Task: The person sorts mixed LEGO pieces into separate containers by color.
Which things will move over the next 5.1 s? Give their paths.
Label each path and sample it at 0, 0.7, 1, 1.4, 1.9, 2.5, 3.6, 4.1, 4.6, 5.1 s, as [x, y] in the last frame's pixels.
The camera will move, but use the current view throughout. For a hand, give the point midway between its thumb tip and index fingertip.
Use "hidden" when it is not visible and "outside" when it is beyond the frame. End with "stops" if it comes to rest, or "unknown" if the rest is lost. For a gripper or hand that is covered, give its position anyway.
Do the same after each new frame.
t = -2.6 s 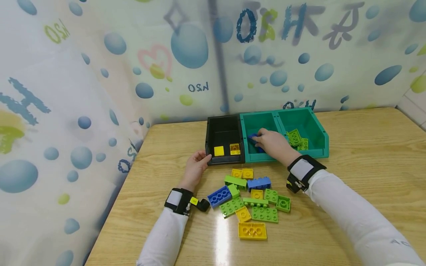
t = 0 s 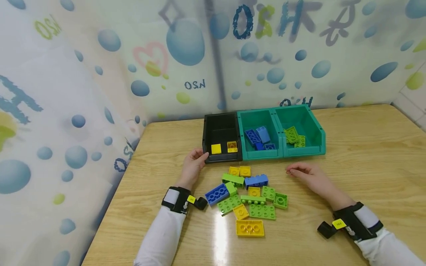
green square brick: [281, 201] [280, 201] [284, 199] [287, 198] [285, 183] [294, 168] [297, 142] [296, 144] [290, 144] [290, 144]
right hand: [285, 170] [274, 196] [275, 200] [279, 201] [279, 183] [287, 163] [291, 140] [288, 143] [290, 143] [295, 144]

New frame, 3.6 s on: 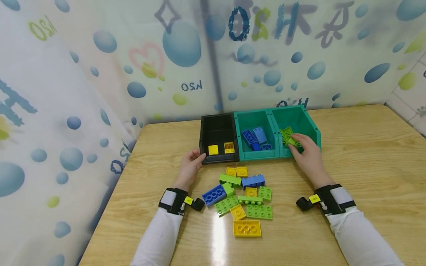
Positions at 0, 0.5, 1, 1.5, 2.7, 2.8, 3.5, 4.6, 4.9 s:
light blue long brick: [253, 180] [253, 180] [253, 180] [253, 180] [253, 181] [253, 180] [255, 177] [265, 131] [263, 139]
right hand: [288, 141] [285, 144] [287, 143] [292, 145] [254, 174] [253, 176] [255, 175] [265, 132] [259, 143]

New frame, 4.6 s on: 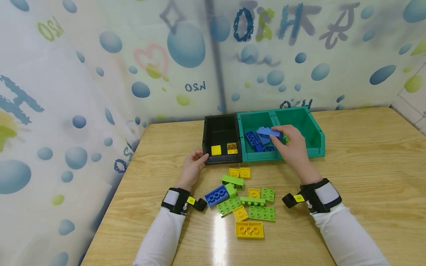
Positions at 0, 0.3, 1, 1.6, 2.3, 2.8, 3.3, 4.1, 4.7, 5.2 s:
light blue long brick: [269, 132] [266, 140] [262, 141] stops
green square brick: [268, 195] [268, 195] [268, 195] [268, 195] [268, 195] [268, 195] [268, 194] [276, 171] [298, 145] [314, 136]
right hand: [268, 133] [262, 144] [261, 150] [263, 146] [267, 169] [260, 190] [260, 197] [270, 167] [293, 143] [308, 136]

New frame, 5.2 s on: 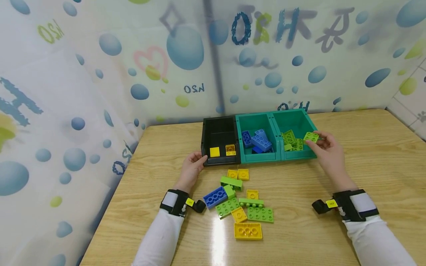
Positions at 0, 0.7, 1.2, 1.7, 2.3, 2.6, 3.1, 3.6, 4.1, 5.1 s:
green square brick: [311, 137] [303, 141] [300, 141] [298, 142] [299, 144] [299, 145] [299, 145] [299, 145] [299, 145] hidden
green rectangular plate: [251, 202] [251, 202] [251, 202] [251, 202] [251, 202] [251, 202] [251, 202] [250, 202] [249, 200] [283, 145]
right hand: [305, 138] [300, 142] [297, 145] [296, 148] [284, 146] [259, 174] [251, 201] [252, 207] [251, 203] [286, 148]

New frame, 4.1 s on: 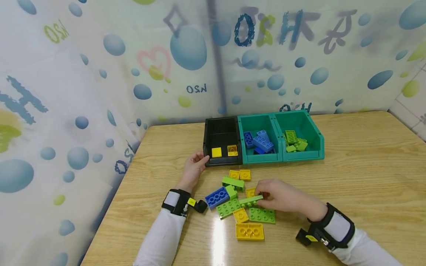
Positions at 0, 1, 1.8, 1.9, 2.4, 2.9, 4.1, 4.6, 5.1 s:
green rectangular plate: [251, 200] [285, 146] [298, 134] [297, 134] [297, 141] hidden [289, 140] stops
right hand: [252, 203] [288, 149] [299, 137] [299, 138] [292, 142] [288, 143] [265, 165] [254, 197] [253, 211]

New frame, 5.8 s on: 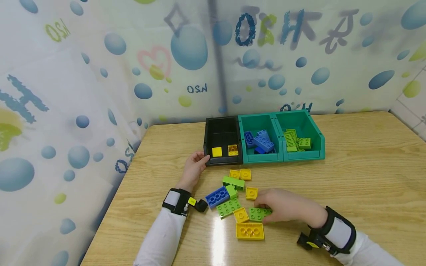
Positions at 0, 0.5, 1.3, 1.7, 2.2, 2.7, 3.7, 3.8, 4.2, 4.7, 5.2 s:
green rectangular plate: [262, 214] [261, 215] [264, 197] [270, 178] [266, 159] [270, 142] [286, 132] [290, 132] [293, 137] stops
right hand: [254, 218] [255, 218] [258, 200] [263, 180] [263, 160] [267, 142] [287, 137] [290, 136] [291, 143] [291, 146] [296, 135]

